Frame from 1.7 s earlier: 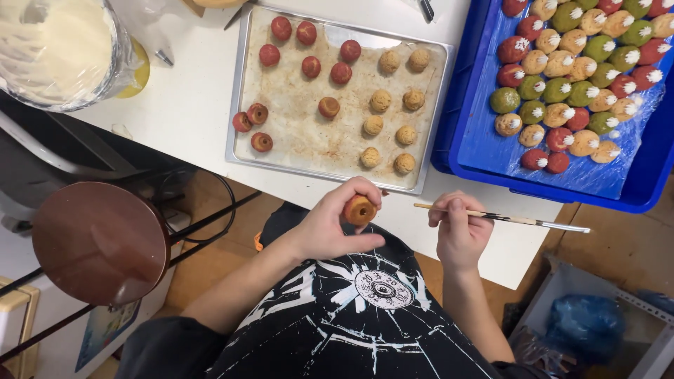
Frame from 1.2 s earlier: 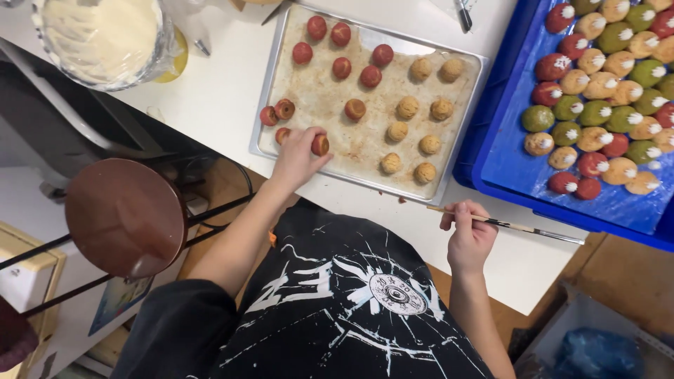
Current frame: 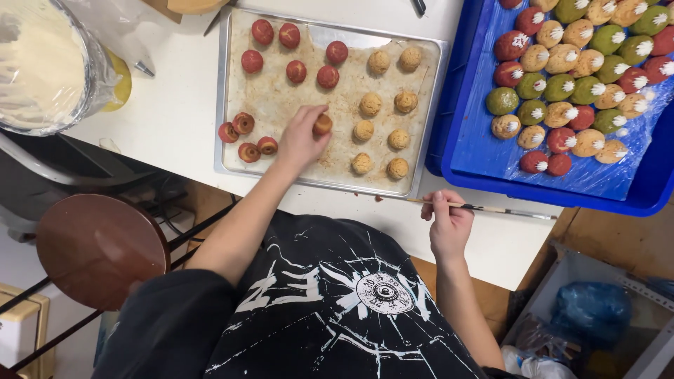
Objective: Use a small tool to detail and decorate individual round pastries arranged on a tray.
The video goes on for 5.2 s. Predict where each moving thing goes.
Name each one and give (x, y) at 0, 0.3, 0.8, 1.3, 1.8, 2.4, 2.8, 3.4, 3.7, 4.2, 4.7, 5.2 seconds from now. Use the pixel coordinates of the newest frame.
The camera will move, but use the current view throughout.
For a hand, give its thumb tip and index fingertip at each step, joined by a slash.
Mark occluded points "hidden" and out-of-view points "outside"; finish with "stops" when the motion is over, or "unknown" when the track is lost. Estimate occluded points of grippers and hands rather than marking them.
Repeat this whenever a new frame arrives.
thin wooden paintbrush: (482, 208) (456, 208) (430, 221) (407, 219) (389, 218) (393, 227) (392, 227) (399, 228) (393, 241) (401, 231) (399, 238) (394, 242)
red round pastry: (322, 124) (346, 189) (307, 210) (283, 200) (262, 198) (267, 199) (266, 201) (264, 205) (259, 208) (262, 216) (257, 215) (256, 214)
left hand: (331, 136)/(326, 110) (362, 200)/(359, 173) (346, 221)/(348, 196) (334, 215)/(332, 196) (322, 210)/(314, 193) (325, 209)/(317, 193) (325, 212)/(317, 195) (323, 215)/(315, 200) (321, 215)/(313, 200) (325, 224)/(317, 205) stops
right hand: (439, 193)/(429, 198) (409, 196)/(397, 195) (376, 201)/(363, 208) (351, 195)/(341, 206) (324, 194)/(319, 205) (329, 195)/(321, 207) (326, 197)/(318, 209) (328, 203)/(322, 213) (321, 207)/(315, 215) (330, 208)/(324, 216) (324, 213)/(318, 223) (321, 213)/(315, 220)

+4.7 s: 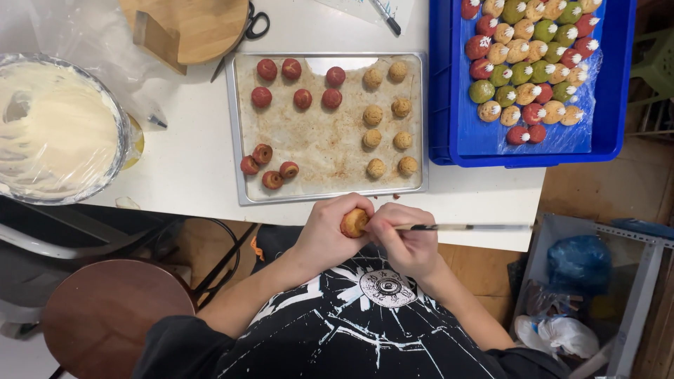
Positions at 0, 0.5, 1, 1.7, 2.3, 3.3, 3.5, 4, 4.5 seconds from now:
thin wooden paintbrush: (451, 226) (450, 230) (449, 229) (489, 234) (436, 239) (442, 253) (443, 251) (492, 221) (453, 210)
red round pastry: (354, 223) (353, 222) (357, 225) (342, 218) (346, 216) (354, 227) (355, 231) (337, 212) (257, 188)
left hand: (378, 231)/(369, 216) (377, 230)/(368, 214) (380, 234)/(370, 218) (374, 248)/(360, 201) (369, 223)/(362, 202) (376, 234)/(368, 218) (377, 235)/(369, 221) (365, 222)/(354, 199) (273, 199)/(260, 176)
right hand: (379, 218)/(374, 229) (379, 218)/(373, 226) (376, 221)/(372, 227) (435, 225)/(421, 225) (376, 220)/(368, 220) (378, 224)/(373, 230) (377, 231)/(373, 238) (425, 211)/(416, 220) (409, 209)/(402, 217)

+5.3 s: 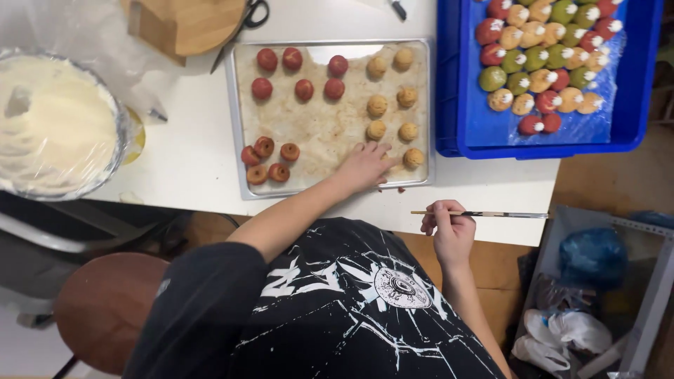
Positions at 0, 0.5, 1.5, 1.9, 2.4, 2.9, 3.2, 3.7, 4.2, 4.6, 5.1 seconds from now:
thin wooden paintbrush: (481, 214) (479, 229) (487, 256) (498, 246) (495, 223) (497, 218) (489, 214) (476, 208) (474, 220) (475, 227) (467, 234)
golden round pastry: (380, 179) (383, 191) (386, 200) (396, 213) (405, 215) (393, 204) (372, 180) (370, 182) (376, 193) stops
left hand: (383, 179)/(395, 158) (384, 165)/(400, 179) (386, 191)/(398, 191) (411, 226)/(415, 198) (420, 232)/(419, 198) (395, 216)/(408, 185) (396, 199)/(387, 172) (365, 163)/(387, 171) (371, 169)/(388, 179) (376, 174)/(389, 186) (372, 175)/(386, 188)
right hand: (440, 203)/(431, 210) (433, 204)/(418, 201) (427, 222)/(412, 221) (446, 224)/(430, 218) (441, 209)/(428, 206) (447, 204)/(431, 204) (438, 203)/(424, 204) (424, 199)/(409, 200) (414, 199)/(401, 196) (411, 202)/(396, 203) (399, 201)/(389, 207)

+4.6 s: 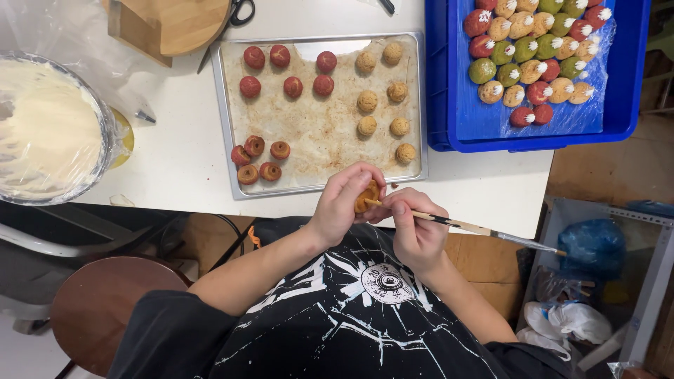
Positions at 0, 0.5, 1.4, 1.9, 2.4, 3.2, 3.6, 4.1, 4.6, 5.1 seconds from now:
thin wooden paintbrush: (465, 226) (458, 233) (452, 237) (461, 238) (461, 233) (463, 238) (462, 242) (465, 226) (465, 227) (467, 253)

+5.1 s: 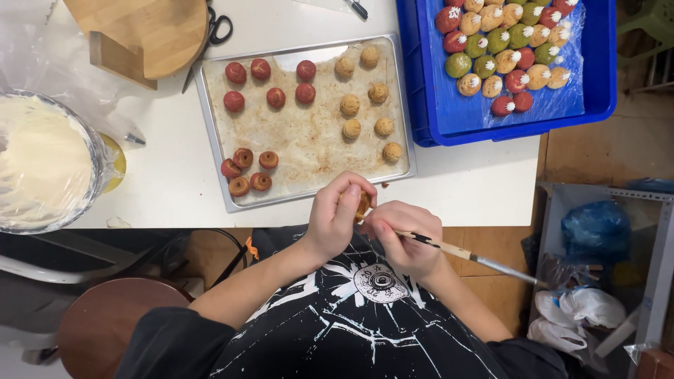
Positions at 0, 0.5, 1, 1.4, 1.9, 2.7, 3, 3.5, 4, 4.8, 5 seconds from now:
thin wooden paintbrush: (453, 249) (450, 238) (455, 242) (456, 233) (393, 232) (440, 179) (426, 184) (426, 183) (433, 178) (436, 225) (436, 225)
golden round pastry: (362, 205) (362, 205) (361, 206) (359, 205) (340, 189) (246, 129) (244, 133) (244, 141) (241, 139) (237, 136) (237, 136)
red round pastry: (234, 102) (234, 102) (234, 102) (234, 102) (234, 102) (234, 102) (234, 102) (234, 102) (241, 100) (324, 195) (327, 197)
left hand: (356, 187)/(370, 193) (357, 188)/(370, 194) (356, 190)/(371, 196) (357, 189)/(369, 195) (332, 166)/(349, 176) (259, 140)/(244, 116) (258, 146)/(243, 125) (243, 125)/(239, 127) (258, 111)/(247, 89) (325, 174)/(341, 177) (329, 176)/(345, 178)
right hand: (377, 211)/(370, 217) (377, 211)/(371, 216) (381, 214)/(375, 222) (393, 213)/(381, 224) (363, 236)/(346, 214) (398, 193)/(386, 189) (392, 195)/(382, 191) (392, 195)/(383, 190) (396, 174)/(390, 172) (367, 201)/(360, 200) (367, 200)/(360, 200)

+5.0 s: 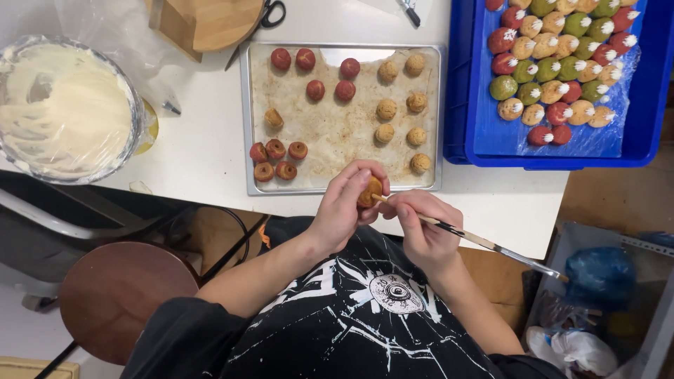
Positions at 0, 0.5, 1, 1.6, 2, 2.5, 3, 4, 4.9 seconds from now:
thin wooden paintbrush: (471, 237) (475, 244) (464, 229) (474, 205) (478, 195) (454, 195) (424, 199) (432, 197) (458, 195)
red round pastry: (370, 192) (373, 196) (380, 199) (411, 195) (421, 204) (392, 196) (349, 184) (363, 187) (356, 187)
left hand: (365, 172)/(380, 177) (367, 173)/(380, 181) (371, 174)/(381, 180) (383, 177)/(392, 183) (389, 180)/(398, 186) (366, 170)/(376, 177) (341, 164)/(353, 173) (346, 164)/(359, 173) (340, 160)/(353, 168)
right hand: (402, 202)/(393, 201) (406, 201)/(395, 202) (395, 195)/(390, 201) (412, 193)/(404, 199) (417, 191)/(407, 195) (396, 185)/(386, 192) (363, 179)/(356, 186) (370, 183)/(362, 189) (398, 186)/(389, 199)

